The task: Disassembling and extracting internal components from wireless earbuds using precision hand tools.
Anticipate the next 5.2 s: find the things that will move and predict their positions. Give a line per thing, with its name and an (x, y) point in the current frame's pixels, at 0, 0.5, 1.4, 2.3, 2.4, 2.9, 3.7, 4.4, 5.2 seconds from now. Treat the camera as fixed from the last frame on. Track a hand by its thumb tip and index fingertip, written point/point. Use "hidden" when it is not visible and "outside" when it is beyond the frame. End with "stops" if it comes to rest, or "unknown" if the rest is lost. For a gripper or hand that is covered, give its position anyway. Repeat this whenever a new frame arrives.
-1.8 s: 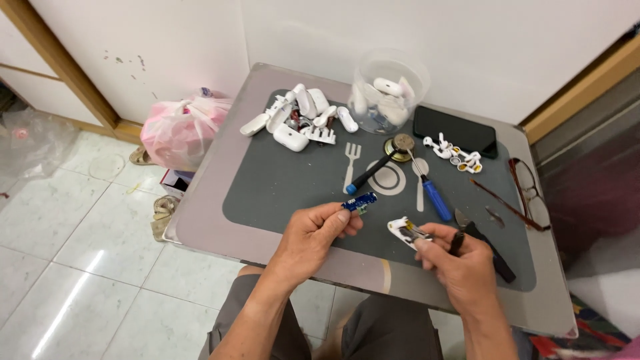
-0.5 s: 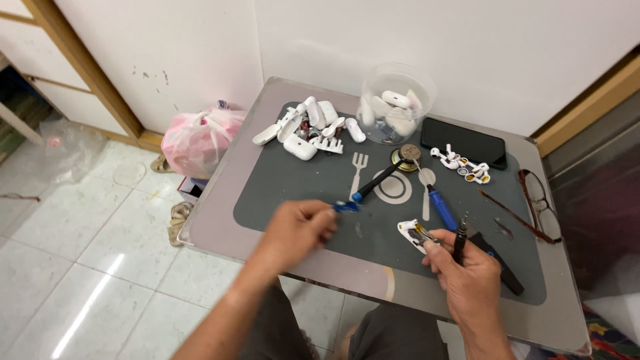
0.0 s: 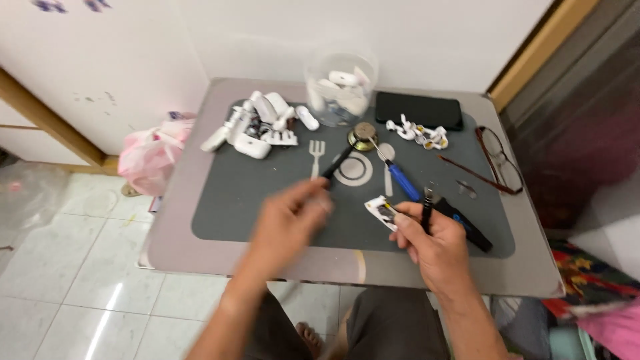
white charging case inner tray: (381, 211) (364, 216) (370, 223) (372, 227) (371, 224) (368, 219) (393, 205) (414, 202) (419, 198)
small silver and yellow battery: (387, 210) (365, 213) (371, 219) (371, 232) (367, 231) (364, 226) (362, 218) (342, 215) (253, 114)
black precision screwdriver: (427, 210) (399, 222) (410, 225) (421, 228) (414, 222) (412, 222) (429, 213) (445, 205) (449, 203)
left hand: (323, 209)/(322, 184) (345, 214)/(347, 198) (356, 227)/(358, 207) (363, 237)/(363, 211) (362, 234)/(357, 204) (368, 234)/(361, 202) (357, 228)/(356, 199) (340, 225)/(338, 198) (256, 120)/(257, 107)
right hand: (400, 218)/(398, 211) (380, 228)/(380, 211) (382, 235)/(386, 214) (388, 237)/(392, 220) (380, 234)/(390, 205) (380, 230)/(387, 221) (405, 215)/(401, 216) (429, 215)/(418, 208) (434, 215)/(423, 209)

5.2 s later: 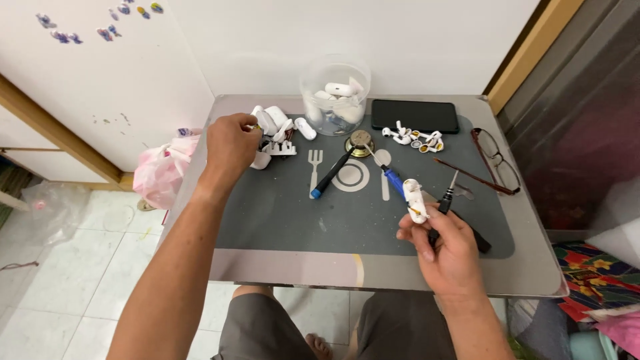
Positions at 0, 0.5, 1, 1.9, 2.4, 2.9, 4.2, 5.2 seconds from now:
white charging case inner tray: (415, 201) (378, 218) (370, 222) (380, 228) (380, 229) (384, 231) (376, 229) (354, 216)
black precision screwdriver: (444, 205) (424, 226) (414, 229) (417, 220) (423, 227) (432, 230) (418, 218) (412, 216)
left hand: (257, 134)/(257, 122) (367, 223)/(359, 195) (355, 224)/(360, 200) (364, 235)/(372, 213) (366, 239)/(371, 214) (370, 242)/(374, 222) (375, 240)/(380, 223) (355, 226)/(356, 210)
right hand: (431, 217)/(419, 212) (391, 233)/(397, 223) (388, 233)/(394, 220) (398, 230)/(395, 216) (400, 239)/(403, 218) (405, 238)/(404, 222) (402, 227)/(396, 222) (405, 224)/(394, 221)

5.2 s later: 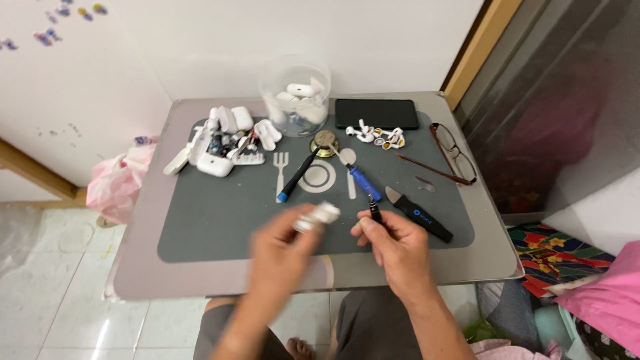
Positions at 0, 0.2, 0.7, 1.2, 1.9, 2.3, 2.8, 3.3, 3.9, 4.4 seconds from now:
white charging case inner tray: (318, 216) (222, 152) (212, 126) hidden hidden hidden hidden hidden hidden hidden
black precision screwdriver: (375, 211) (369, 218) (367, 229) (370, 231) (365, 235) (416, 217) (404, 215) (407, 230) stops
round white earbud speaker cap: hidden hidden (386, 134) (386, 134) hidden hidden hidden (358, 229) stops
left hand: (319, 225)/(320, 209) (232, 153)/(229, 141) (229, 116)/(224, 121) (348, 127)/(355, 120) (374, 138)/(369, 141) (376, 153)/(374, 150) (359, 218)/(364, 208) (359, 235)/(355, 214) stops
right hand: (368, 220)/(358, 217) (360, 226)/(352, 223) (356, 231)/(346, 231) (360, 232)/(350, 225) (356, 235)/(351, 231) (391, 210)/(380, 199) (371, 220)/(367, 211) (365, 230)/(366, 222) stops

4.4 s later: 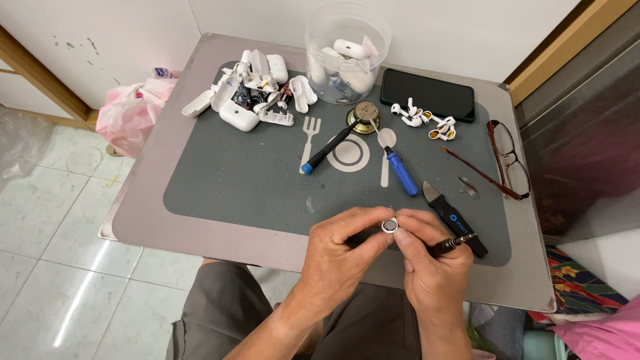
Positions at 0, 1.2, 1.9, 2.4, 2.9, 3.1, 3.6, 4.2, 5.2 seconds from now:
black precision screwdriver: (446, 246) (437, 242) (444, 237) (450, 241) (453, 240) (458, 231) (439, 227) (445, 228) (440, 230)
round white earbud speaker cap: (389, 225) (386, 221) (400, 188) (423, 149) stops
open white earbud body with stem: (437, 133) (437, 133) (437, 133) (437, 133) (441, 126) (442, 128) (393, 231) (389, 221) (382, 216)
left hand: (394, 233)/(397, 218) (393, 229)/(401, 215) (402, 192)/(376, 211) (419, 139)/(408, 143) (439, 127)/(446, 126) (439, 132)/(436, 137) (403, 244)/(411, 228) (390, 233)/(395, 210) (387, 224)/(391, 211)
right hand: (399, 233)/(400, 223) (398, 231)/(397, 219) (414, 223)/(404, 213) (427, 222)/(416, 212) (432, 219)/(421, 211) (445, 215)/(440, 193) (406, 226)/(402, 214) (406, 224)/(401, 217) (402, 228)/(395, 217)

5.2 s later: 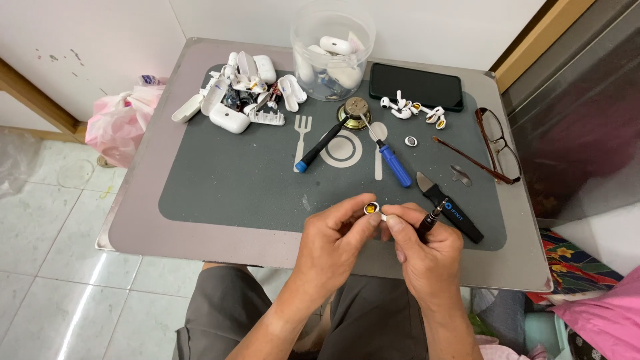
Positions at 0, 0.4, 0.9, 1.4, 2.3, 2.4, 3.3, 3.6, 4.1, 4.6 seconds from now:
black precision screwdriver: (430, 220) (430, 207) (425, 202) (411, 215) hidden hidden hidden (400, 242) (438, 213) (432, 203)
open white earbud body with stem: (374, 210) (381, 211) (378, 209) (368, 220) (425, 140) stops
white earbud: (386, 102) (386, 102) (386, 102) (386, 102) (386, 102) (386, 102) (394, 95) (397, 93) (424, 184) (390, 211)
small white earbud piece: hidden hidden hidden hidden (392, 60) (371, 55) hidden hidden hidden hidden
left hand: (378, 217)/(381, 204) (366, 202)/(384, 225) (358, 198)/(377, 211) (385, 226)/(389, 222) (407, 71)/(411, 71) (388, 61)/(382, 74) (375, 98)/(373, 107) (390, 97)/(383, 96) (421, 195)/(427, 178) (388, 216)/(400, 211)
right hand: (393, 220)/(386, 210) (397, 210)/(392, 204) (395, 207)/(389, 201) (385, 215)/(380, 204) (367, 245)/(367, 254) (368, 245)/(366, 254) (365, 247)/(358, 250) (375, 229)/(371, 230) (406, 207)/(404, 187) (400, 204)/(390, 205)

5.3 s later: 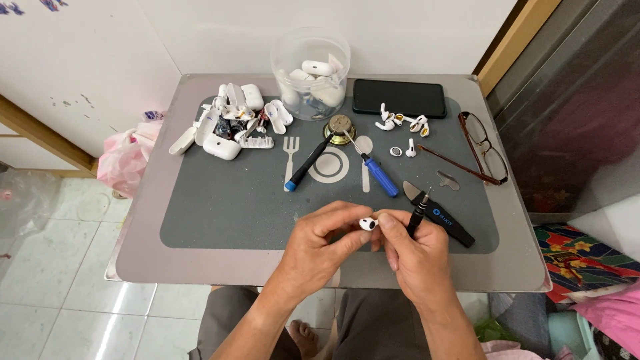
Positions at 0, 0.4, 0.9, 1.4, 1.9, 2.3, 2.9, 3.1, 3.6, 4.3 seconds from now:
black precision screwdriver: (417, 215) (420, 235) (405, 236) (390, 230) (389, 224) (382, 227) (392, 227) (401, 216) (419, 213) (424, 225)
left hand: (369, 233)/(376, 214) (364, 233)/(370, 210) (357, 233)/(360, 210) (354, 230)/(362, 208) (355, 229)/(357, 205) (358, 229)/(364, 210) (355, 222)/(363, 209) (353, 218)/(361, 205) (356, 218)/(367, 206) (362, 231)/(375, 219)
right hand: (383, 219)/(370, 218) (376, 230)/(377, 221) (371, 233)/(365, 227) (367, 231)/(368, 215) (367, 230)/(368, 209) (366, 230)/(365, 212) (370, 227)/(361, 214) (376, 222)/(366, 204) (390, 220)/(379, 211) (394, 226)/(384, 222)

